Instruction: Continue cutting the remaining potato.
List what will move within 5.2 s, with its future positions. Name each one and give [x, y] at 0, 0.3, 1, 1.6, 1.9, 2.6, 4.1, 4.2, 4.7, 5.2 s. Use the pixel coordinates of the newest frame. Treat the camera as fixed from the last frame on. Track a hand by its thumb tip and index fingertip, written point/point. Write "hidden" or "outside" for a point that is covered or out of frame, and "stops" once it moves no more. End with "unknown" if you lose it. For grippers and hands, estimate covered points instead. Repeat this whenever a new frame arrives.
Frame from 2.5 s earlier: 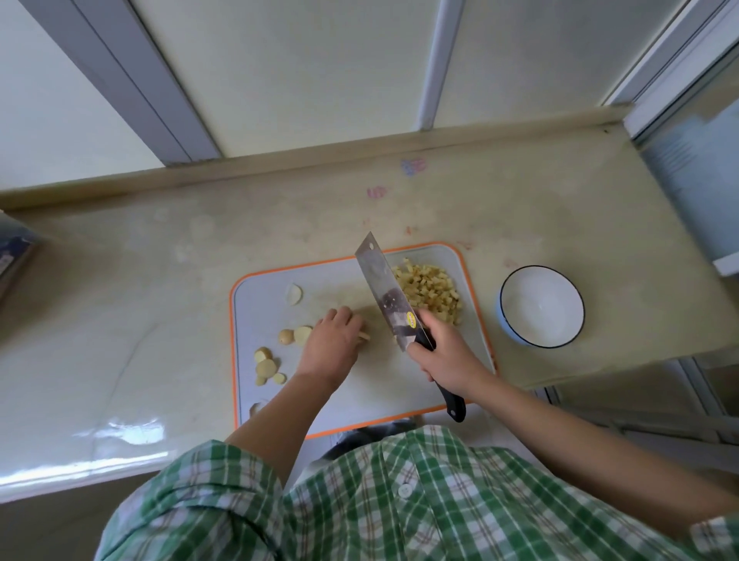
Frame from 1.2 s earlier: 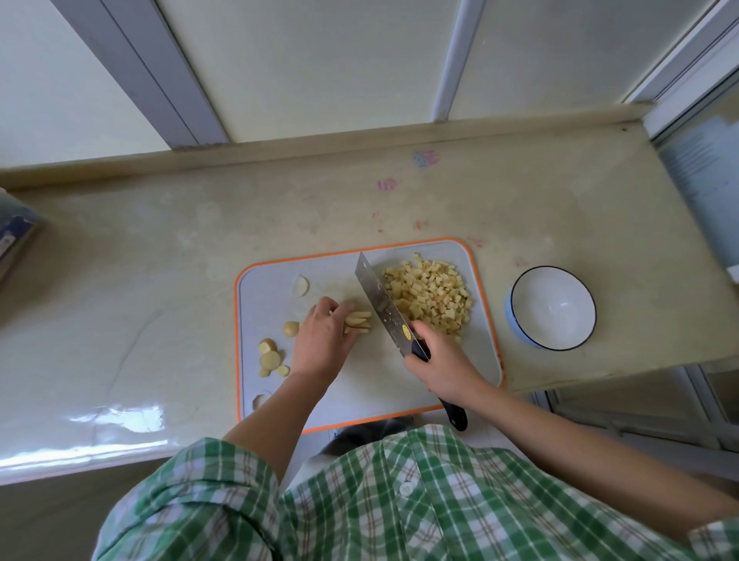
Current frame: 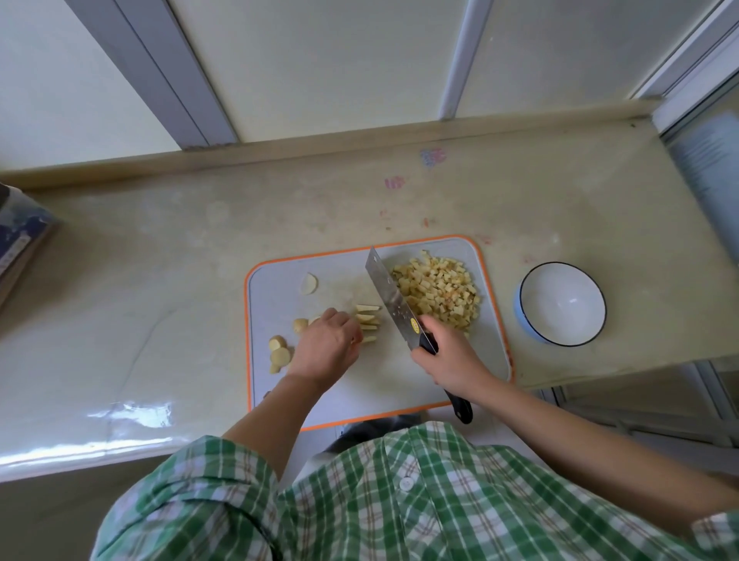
cleaver with black handle: [409, 323] [411, 325] [398, 324] [398, 323] [392, 323] [392, 316] [379, 325] stops
left hand: [348, 354]/[351, 346] [362, 336]/[361, 303] [367, 336]/[362, 307] [367, 337]/[365, 312] [367, 334]/[364, 316] [367, 335]/[364, 310] [357, 333]/[361, 331] [358, 331]/[363, 329] [353, 331]/[354, 328] [353, 332]/[354, 330]
right hand: [414, 348]/[419, 344] [416, 350]/[414, 343] [404, 350]/[406, 342] [402, 346]/[408, 350] [395, 343]/[404, 347] [394, 334]/[394, 332] [382, 341]/[386, 340] stops

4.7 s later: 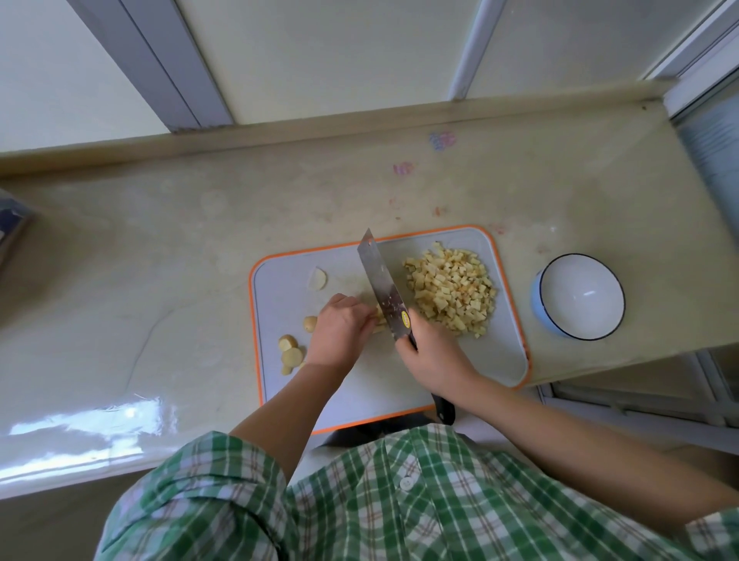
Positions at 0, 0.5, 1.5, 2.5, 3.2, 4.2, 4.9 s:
cleaver with black handle: [398, 316] [396, 319] [402, 308] [402, 304] [405, 313] [386, 308] [385, 296]
left hand: [367, 328]/[368, 326] [366, 329]/[368, 327] [366, 324]/[369, 322] [394, 283]/[402, 303] [383, 294]/[394, 302] [367, 290]/[371, 291] [303, 367]/[301, 340]
right hand: [402, 334]/[408, 333] [400, 335]/[407, 339] [405, 323]/[410, 325] [412, 334]/[414, 298] [432, 310]/[415, 277] [382, 345]/[372, 280] [395, 306]/[396, 305]

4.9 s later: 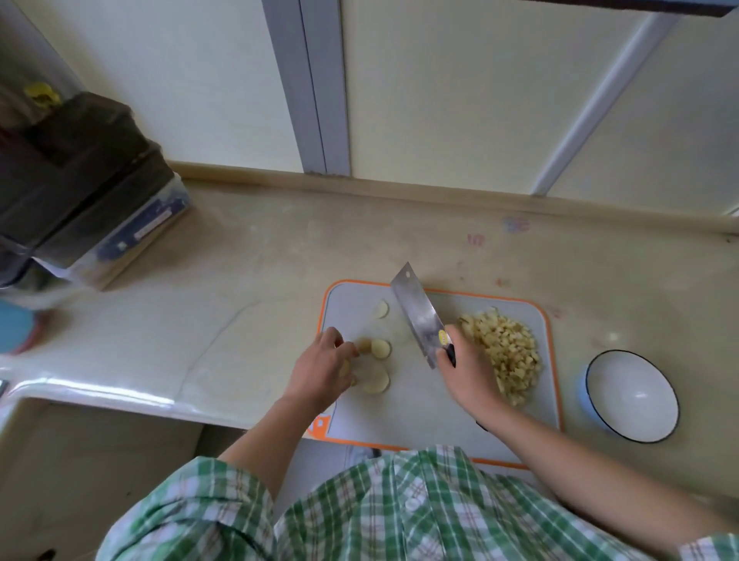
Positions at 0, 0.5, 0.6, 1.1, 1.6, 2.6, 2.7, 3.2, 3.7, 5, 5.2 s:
cleaver with black handle: [436, 337] [447, 349] [453, 351] [444, 352] [448, 358] [470, 377] [462, 382] [455, 393] [450, 394] [433, 379] [443, 369]
large round potato slice: [374, 379] [374, 379] [374, 379] [382, 379] [383, 383] [438, 375] [439, 375] [436, 381] [434, 384] [425, 378] [428, 375]
medium round potato slice: [380, 348] [381, 350] [382, 349] [377, 376] [374, 377] [421, 373] [422, 374] [421, 377] [421, 381] hidden hidden
left hand: [347, 378]/[352, 355] [371, 354]/[381, 337] [369, 364]/[378, 348] [368, 385]/[370, 386] [379, 390]/[371, 366] [415, 375]/[407, 352] [411, 373]/[396, 364] [414, 377]/[407, 371] [412, 376]/[408, 374] stops
right hand: [443, 349]/[444, 347] [453, 360]/[456, 361] [456, 362]/[459, 363] [452, 365]/[454, 366] [455, 369]/[459, 372] [477, 389]/[472, 375] [471, 395]/[465, 377] [463, 406]/[456, 386] [459, 407]/[455, 395] [438, 389]/[436, 377] [450, 381]/[449, 369]

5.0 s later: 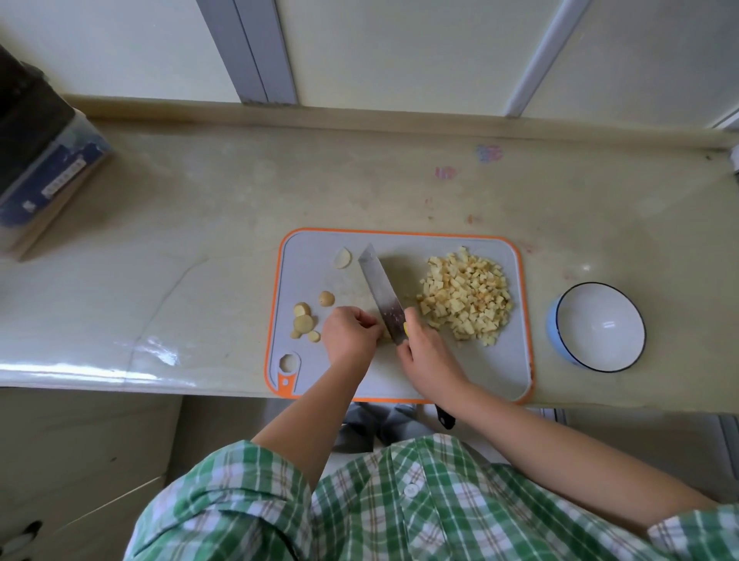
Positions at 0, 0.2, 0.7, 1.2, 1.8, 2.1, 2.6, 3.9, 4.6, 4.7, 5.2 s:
cleaver with black handle: [401, 327] [409, 317] [441, 317] [426, 328] [402, 339] [406, 330] [394, 339] [396, 323] [428, 302] [418, 297] [423, 302]
large round potato slice: [383, 332] [386, 328] [394, 327] [388, 337] [387, 337] [386, 337] [380, 338] [362, 331] hidden hidden hidden
left hand: [377, 325]/[377, 325] [375, 325]/[375, 324] [374, 325]/[392, 320] [380, 358]/[376, 336] [379, 354]/[371, 351] [381, 351]/[375, 345] [372, 355]/[370, 344] [357, 331]/[353, 325] [405, 274]/[406, 293] [415, 276]/[415, 292] [397, 275]/[412, 281]
right hand: [406, 338]/[403, 325] [418, 328]/[416, 316] [447, 330]/[451, 325] [434, 340]/[436, 333] [405, 353]/[411, 326] [409, 342]/[415, 319] [394, 351]/[400, 329] [402, 336]/[405, 325] [431, 320]/[432, 301] [424, 326]/[421, 302] [466, 299]/[452, 265]

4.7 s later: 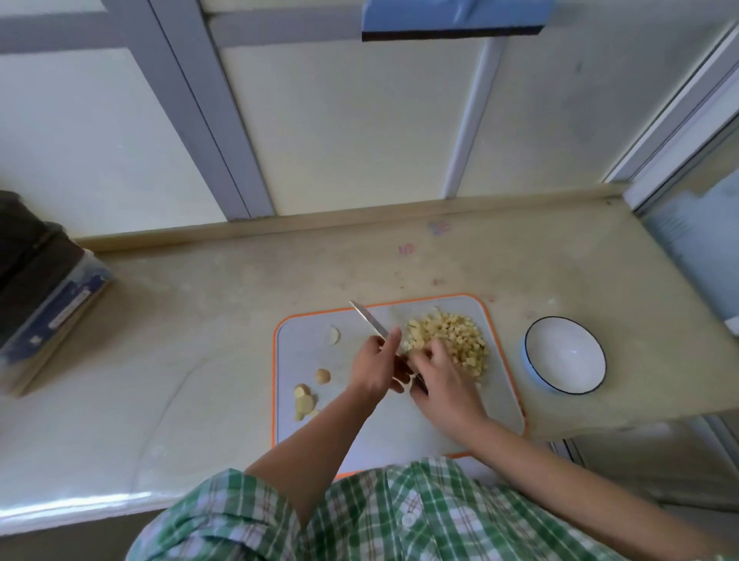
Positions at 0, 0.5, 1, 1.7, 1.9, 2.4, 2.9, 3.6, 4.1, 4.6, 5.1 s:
cleaver with black handle: [404, 356] [410, 360] [406, 351] [395, 349] [395, 355] [398, 354] [413, 368] [415, 371] [405, 361] stops
small round potato slice: [305, 404] [305, 404] [305, 404] [304, 403] [305, 403] [335, 405] [364, 406] stops
small thick potato slice: [301, 391] [301, 391] [301, 391] [301, 391] [301, 391] [301, 391] [301, 391] [301, 391] [308, 394] [332, 399] [357, 404]
left hand: [398, 338]/[401, 352] [382, 340]/[397, 343] [379, 333]/[389, 335] [313, 408]/[301, 375] [305, 404]/[300, 382] [320, 389]/[319, 389] [365, 410]/[352, 386] [351, 398]/[347, 387] [309, 390]/[300, 388] [336, 412]/[330, 388] [366, 406]/[354, 393]
right hand: [416, 381]/[408, 361] [444, 348]/[428, 322] [439, 333]/[422, 315] [393, 362]/[395, 367] [393, 367]/[394, 370] [394, 364]/[400, 371] [407, 376]/[402, 373] [411, 379]/[405, 379] [405, 372]/[417, 383] [411, 372]/[420, 384] [411, 369]/[419, 382]

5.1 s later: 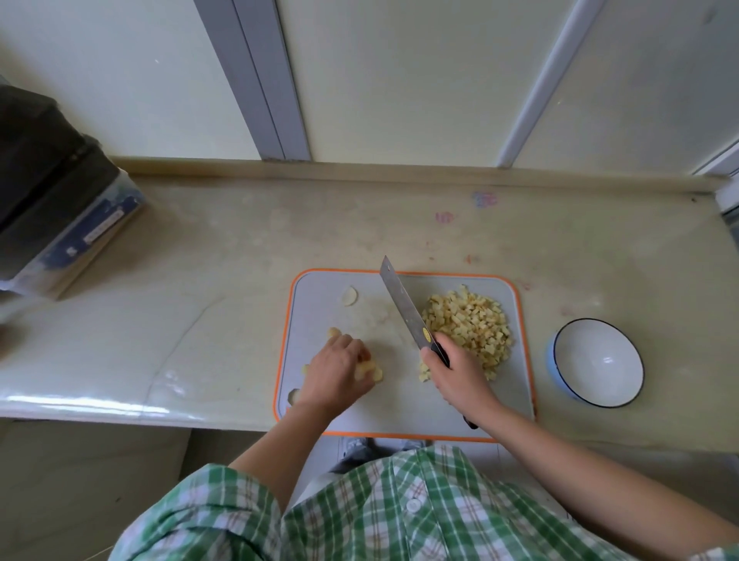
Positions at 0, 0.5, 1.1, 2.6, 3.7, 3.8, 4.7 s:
cleaver with black handle: [425, 338] [431, 342] [431, 345] [413, 360] [409, 365] [408, 366] [438, 341]
small round potato slice: [375, 374] [375, 374] [383, 368] hidden hidden hidden [394, 355]
small thick potato slice: [363, 369] [378, 371] [382, 365] hidden hidden hidden hidden
left hand: [371, 373]/[362, 358] [349, 377]/[359, 365] [379, 374]/[367, 367] [386, 350]/[386, 352] [383, 351]/[386, 352] [382, 352]/[386, 353] [372, 363]/[384, 356]
right hand: [423, 347]/[429, 361] [428, 350]/[435, 366] [429, 354]/[433, 369] [421, 370]/[425, 375] [413, 373]/[410, 370] [411, 373]/[408, 370] [441, 356]/[439, 361]

